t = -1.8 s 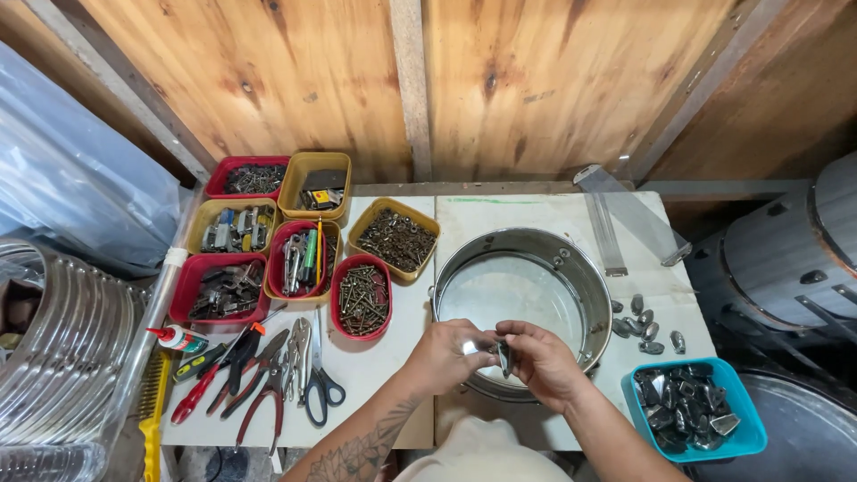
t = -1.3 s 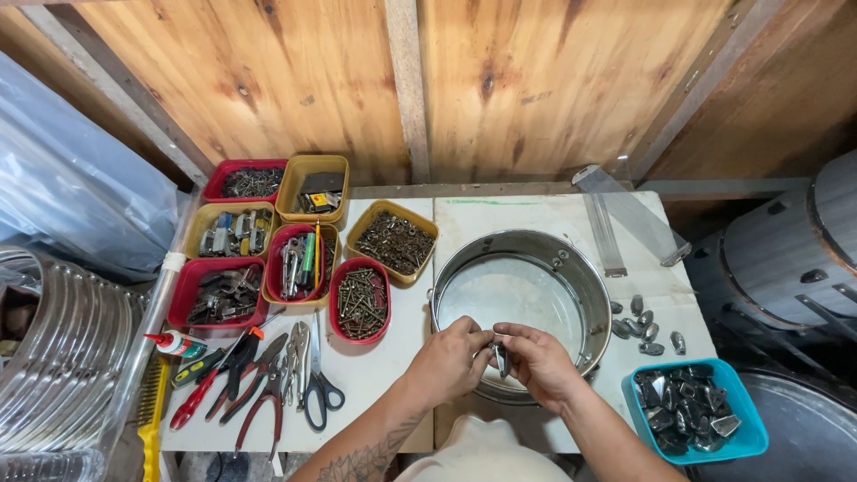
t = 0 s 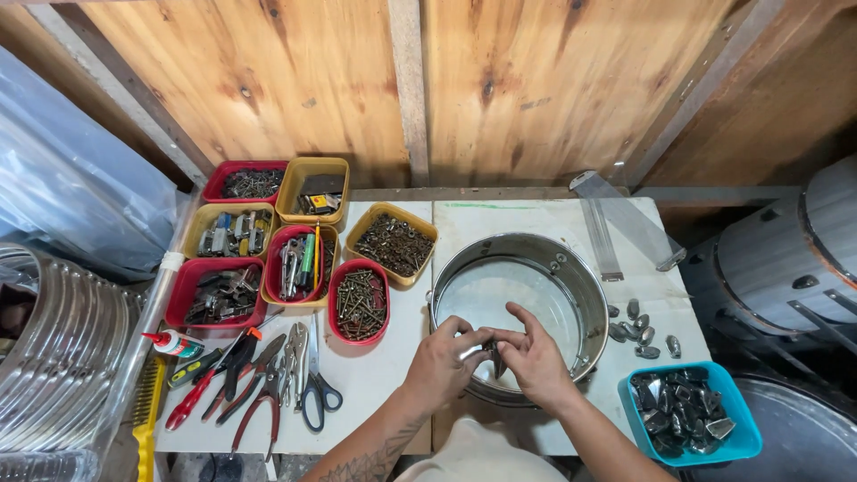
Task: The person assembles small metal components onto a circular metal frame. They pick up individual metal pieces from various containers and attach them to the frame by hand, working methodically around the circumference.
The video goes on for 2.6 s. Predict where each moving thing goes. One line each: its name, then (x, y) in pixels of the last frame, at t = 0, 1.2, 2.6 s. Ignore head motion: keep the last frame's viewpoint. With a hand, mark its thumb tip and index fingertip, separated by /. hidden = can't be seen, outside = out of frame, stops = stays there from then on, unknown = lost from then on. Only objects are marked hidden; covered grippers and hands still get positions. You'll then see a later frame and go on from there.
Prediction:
chrome teardrop drum lug: (498, 359) (507, 357) (536, 368)
left hand: (487, 353)/(490, 333) (476, 362)/(478, 344) (483, 356)/(484, 353)
right hand: (502, 344)/(508, 305) (515, 338)/(515, 307) (542, 357)/(542, 335)

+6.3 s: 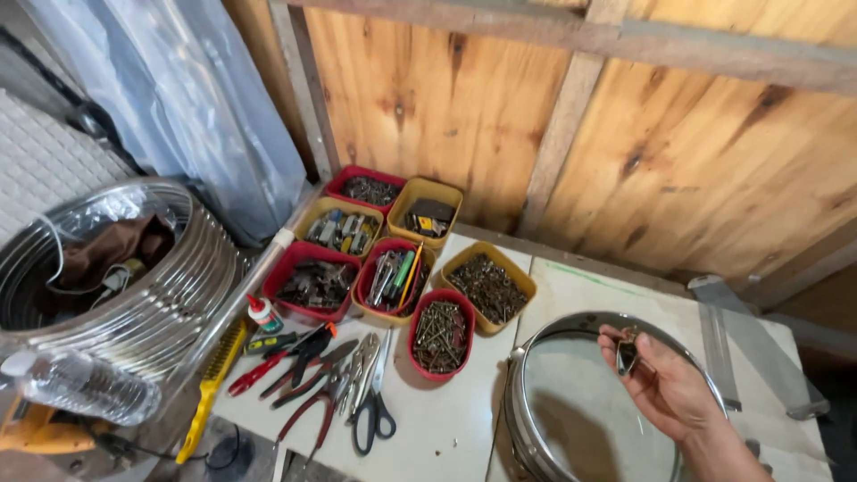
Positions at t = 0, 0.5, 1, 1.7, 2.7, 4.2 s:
chrome teardrop drum lug: (625, 356) (614, 355) (606, 381) (584, 424) (500, 460) (517, 455)
small screw with washer: (628, 333) (617, 335) (615, 362) (600, 405) hidden hidden
right hand: (639, 333)/(617, 331) (627, 340)/(606, 335) (620, 368)/(600, 358) (606, 413)/(586, 400) (548, 443)/(553, 451) (544, 441)/(537, 441)

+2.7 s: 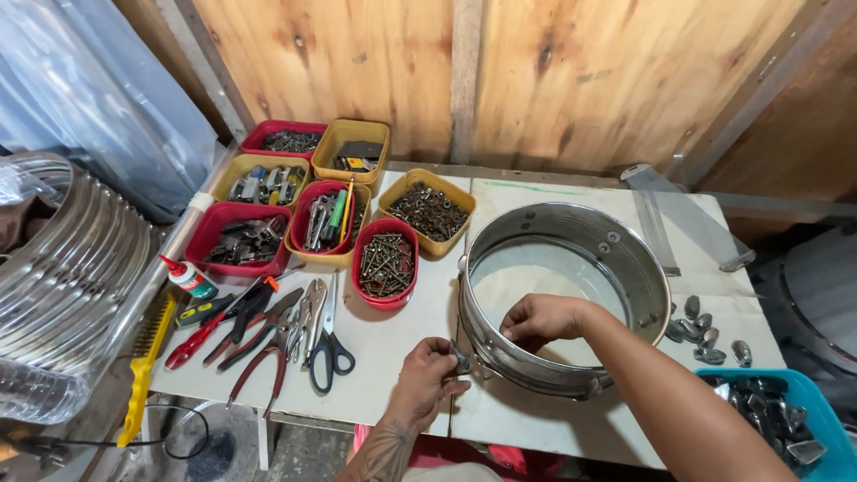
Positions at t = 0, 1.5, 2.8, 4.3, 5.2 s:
chrome teardrop drum lug: (459, 360) (477, 353) (477, 356) (482, 352) (478, 344)
left hand: (455, 358)/(450, 350) (485, 358)/(481, 350) (486, 362)/(478, 346) (486, 358)/(485, 347) (482, 349)/(483, 338)
right hand: (505, 336)/(511, 342) (501, 337)/(496, 338) (503, 338)/(496, 339) (497, 334)/(509, 344) (488, 319)/(498, 342)

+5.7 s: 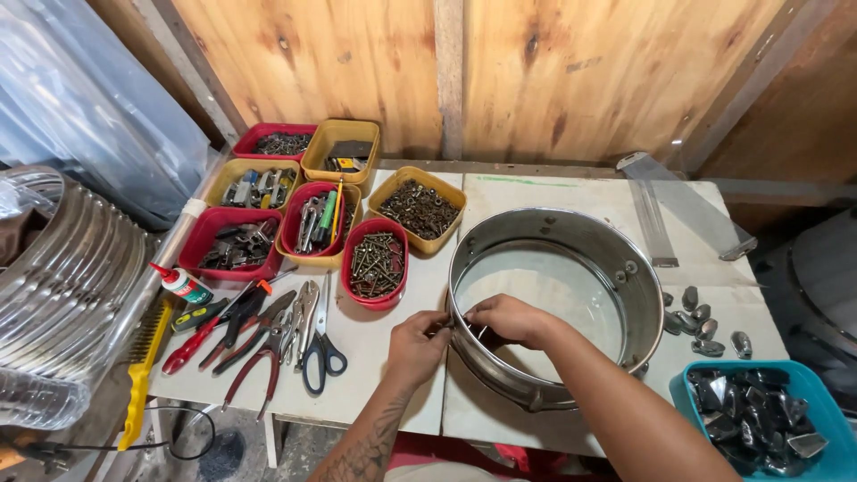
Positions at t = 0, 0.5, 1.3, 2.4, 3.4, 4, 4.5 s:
chrome teardrop drum lug: (442, 327) (445, 328) (448, 328) (464, 337) (463, 336) (451, 328) (452, 327)
left hand: (449, 333)/(448, 317) (449, 332)/(450, 319) (452, 329)/(453, 317) (494, 340)/(456, 317) (494, 339)/(457, 317) (457, 331)/(455, 313) (455, 328)/(456, 314)

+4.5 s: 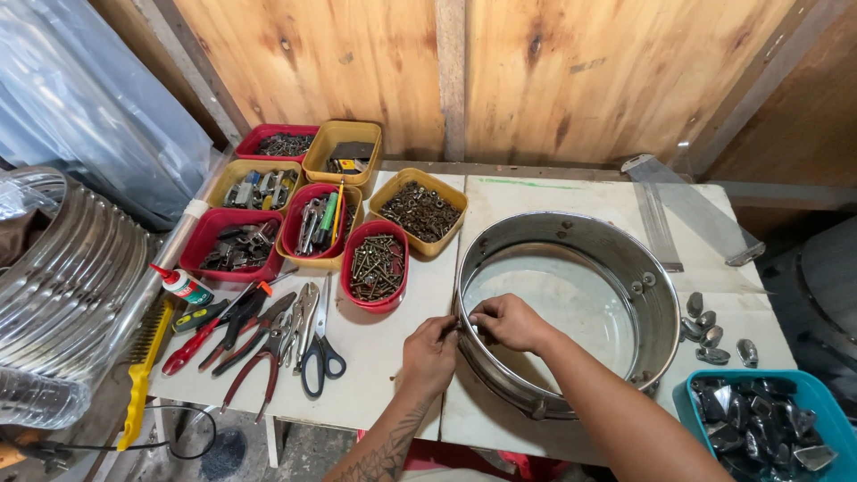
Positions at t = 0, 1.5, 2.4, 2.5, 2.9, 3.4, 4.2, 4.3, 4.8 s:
chrome teardrop drum lug: (451, 331) (450, 332) (450, 331) (450, 331) (448, 333) (442, 334) (415, 354) stops
left hand: (455, 332)/(456, 317) (456, 334)/(456, 319) (458, 333)/(458, 319) (458, 333)/(458, 319) (457, 334)/(457, 319) (450, 333)/(448, 320) (403, 289)/(397, 279) (386, 267)/(380, 258) (339, 223)/(338, 216)
right hand: (471, 315)/(471, 326) (479, 318)/(470, 322) (468, 314)/(476, 329) (473, 321)/(471, 321) (469, 313)/(473, 330) (476, 319)/(472, 317) (508, 274)/(495, 273) stops

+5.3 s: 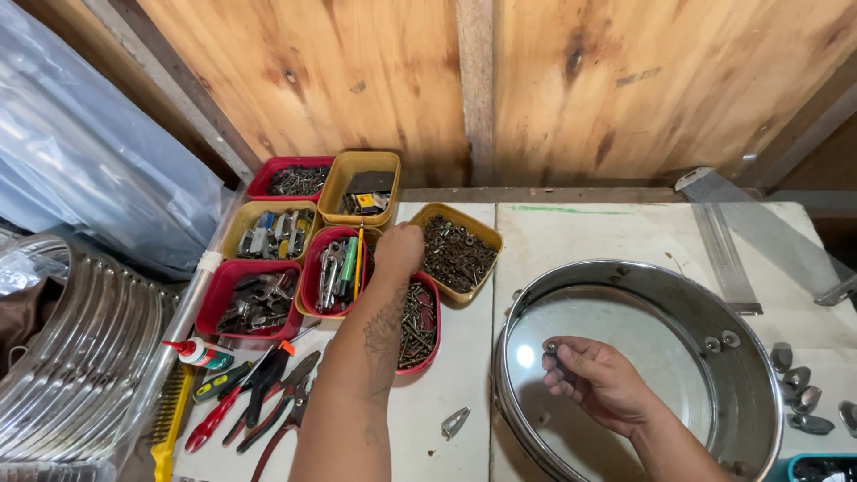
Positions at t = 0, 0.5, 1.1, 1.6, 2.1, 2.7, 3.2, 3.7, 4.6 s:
left hand: (409, 247)/(415, 247) (414, 233)/(418, 238) (422, 239)/(438, 232) (423, 241)/(448, 233) (422, 248)/(441, 235) (427, 250)/(440, 241) (451, 246)/(447, 243) (452, 249)/(445, 251) (438, 237)/(432, 235)

